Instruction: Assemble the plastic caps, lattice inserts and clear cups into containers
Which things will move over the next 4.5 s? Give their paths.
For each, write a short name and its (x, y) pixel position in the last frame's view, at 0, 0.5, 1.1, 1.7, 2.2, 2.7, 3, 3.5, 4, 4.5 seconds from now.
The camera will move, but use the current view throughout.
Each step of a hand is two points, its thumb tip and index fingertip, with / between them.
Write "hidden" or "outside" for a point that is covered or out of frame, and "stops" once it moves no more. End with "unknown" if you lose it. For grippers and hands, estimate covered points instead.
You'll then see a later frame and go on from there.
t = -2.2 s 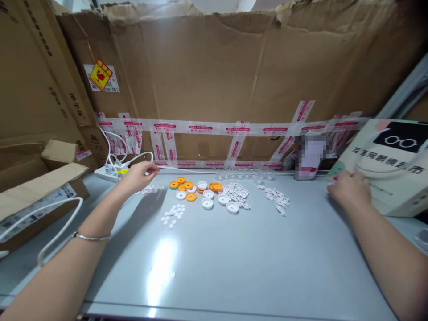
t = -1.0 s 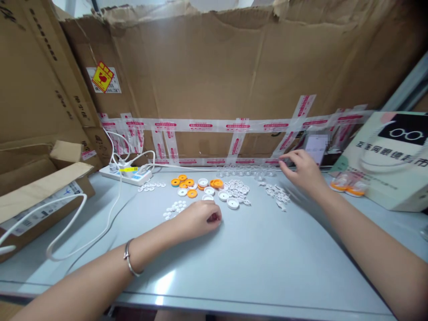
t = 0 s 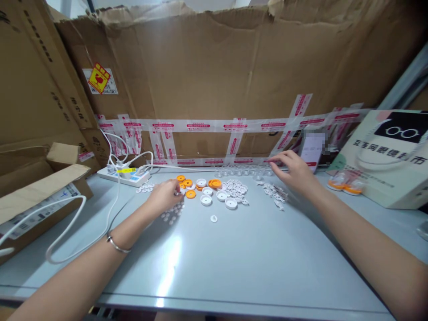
white round plastic cap: (182, 192) (216, 218) (213, 218) (213, 218) (213, 218) (213, 218) (212, 219) (212, 216) stops
small white plastic gear: hidden hidden hidden hidden hidden hidden (167, 187) (209, 211) stops
left hand: (181, 193)/(179, 192) (216, 223)/(219, 214) (215, 225)/(216, 216) (144, 203)/(147, 205) (144, 202)/(147, 204) (146, 201)/(148, 203) (172, 191)/(174, 192) (208, 211)/(209, 213) (210, 214)/(210, 216) (207, 218)/(210, 222)
right hand: (272, 164)/(267, 162) (267, 166)/(262, 164) (224, 218)/(222, 210) (223, 219)/(219, 212) (223, 217)/(220, 211) (222, 219)/(217, 212) (216, 227)/(211, 217) (213, 222)/(208, 209) (213, 221)/(209, 210) (214, 222)/(211, 212)

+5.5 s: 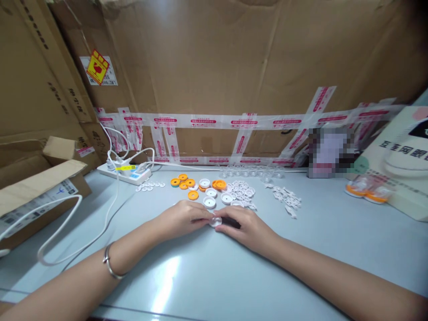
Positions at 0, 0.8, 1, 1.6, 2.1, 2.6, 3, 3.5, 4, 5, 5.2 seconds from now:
left hand: (211, 222)/(218, 224) (210, 222)/(217, 225) (210, 222)/(218, 225) (209, 222)/(217, 226) (209, 223)/(217, 226) (210, 224)/(218, 227) (210, 226)/(216, 229) (209, 231)/(215, 233) (209, 230)/(217, 232) (185, 203)/(189, 203) (176, 207)/(176, 206)
right hand: (217, 227)/(212, 220) (217, 228)/(213, 221) (217, 228)/(214, 220) (217, 227)/(213, 220) (217, 227)/(213, 222) (218, 228)/(214, 222) (217, 229)/(214, 221) (216, 232)/(215, 226) (218, 231)/(216, 223) (221, 230)/(219, 227) (220, 231)/(219, 227)

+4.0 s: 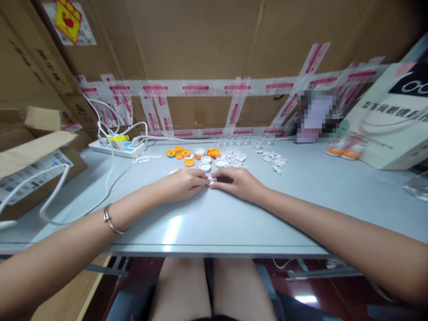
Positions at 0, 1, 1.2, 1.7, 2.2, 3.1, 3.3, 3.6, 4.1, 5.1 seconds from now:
left hand: (204, 185)/(211, 188) (181, 164)/(184, 166) (172, 171)/(173, 171) unknown
right hand: (212, 186)/(210, 180) (214, 185)/(213, 184) (214, 186)/(213, 184) (213, 185)/(212, 177) (213, 187)/(207, 178) (213, 187)/(209, 178) (212, 186)/(209, 177) (213, 186)/(209, 178) (212, 185)/(208, 179) (215, 175)/(212, 171)

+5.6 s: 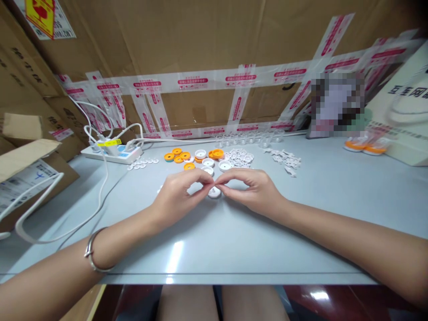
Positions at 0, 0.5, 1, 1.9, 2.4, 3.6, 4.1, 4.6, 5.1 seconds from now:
orange round plastic cap: (217, 154) (217, 154) (217, 154) (217, 154) (217, 154) (201, 181) (205, 182) (208, 186) (213, 189)
left hand: (212, 186)/(213, 187) (216, 198)/(214, 186) (215, 197)/(215, 188) (197, 175)/(197, 168) (210, 153)/(211, 146) (202, 191)/(207, 177) (205, 188)/(212, 176) (207, 194)/(215, 182) (211, 195)/(222, 184)
right hand: (219, 188)/(215, 188) (221, 189)/(217, 192) (222, 191)/(216, 193) (224, 187)/(220, 186) (225, 184)/(223, 187) (214, 208)/(212, 185) (213, 200)/(211, 188) stops

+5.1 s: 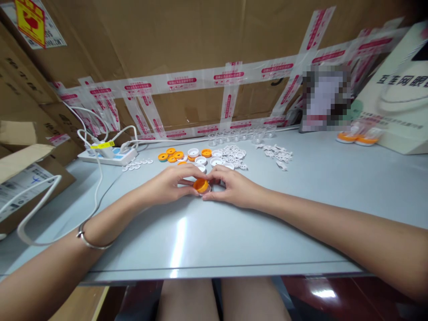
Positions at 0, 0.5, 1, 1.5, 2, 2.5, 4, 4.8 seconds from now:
white lattice insert holder: hidden hidden hidden hidden hidden (256, 148) (191, 155) (192, 158)
left hand: (200, 191)/(210, 181) (202, 192)/(212, 189) (204, 195)/(214, 192) (204, 195)/(213, 188) (197, 180)/(206, 171) (195, 175)/(203, 172) (188, 162)/(189, 161) (190, 163)/(191, 165)
right hand: (203, 199)/(201, 187) (207, 198)/(207, 186) (211, 199)/(207, 187) (218, 185)/(212, 175) (261, 147)/(256, 143) (258, 145)/(256, 149) (226, 160)/(226, 162) (230, 162)/(227, 163)

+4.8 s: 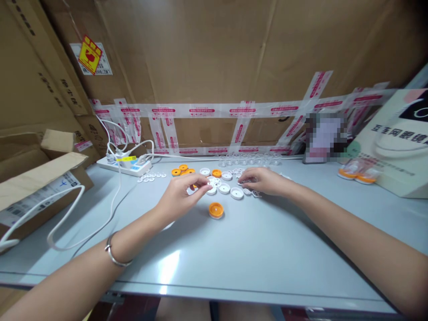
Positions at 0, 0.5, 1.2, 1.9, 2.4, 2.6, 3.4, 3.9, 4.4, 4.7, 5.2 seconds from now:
white lattice insert holder: (213, 182) (212, 182) (218, 184) (217, 163) (213, 167) (213, 171) (211, 177) (210, 176) (207, 175) (211, 181) (212, 184)
white round lattice insert: (240, 184) (235, 175) (227, 182) (227, 159) (221, 165) (221, 168) (214, 176) (212, 174) (210, 175) (213, 181) (214, 184)
left hand: (211, 187)/(210, 188) (211, 187)/(211, 189) (213, 189)/(216, 188) (211, 165)/(217, 168) (210, 170)/(214, 169) (212, 174)/(217, 168) (207, 180)/(211, 173) (206, 184)/(212, 177) (200, 178)/(201, 178) (205, 183)/(207, 184) (205, 186)/(208, 187)
right hand: (241, 185)/(238, 186) (234, 173)/(234, 171) (225, 190)/(219, 176) (226, 170)/(222, 156) (214, 172)/(217, 159) (215, 171)/(218, 164) (217, 180)/(209, 173) (210, 176)/(212, 181) (242, 174)/(244, 174) (244, 190)/(244, 191) (247, 178)/(246, 183)

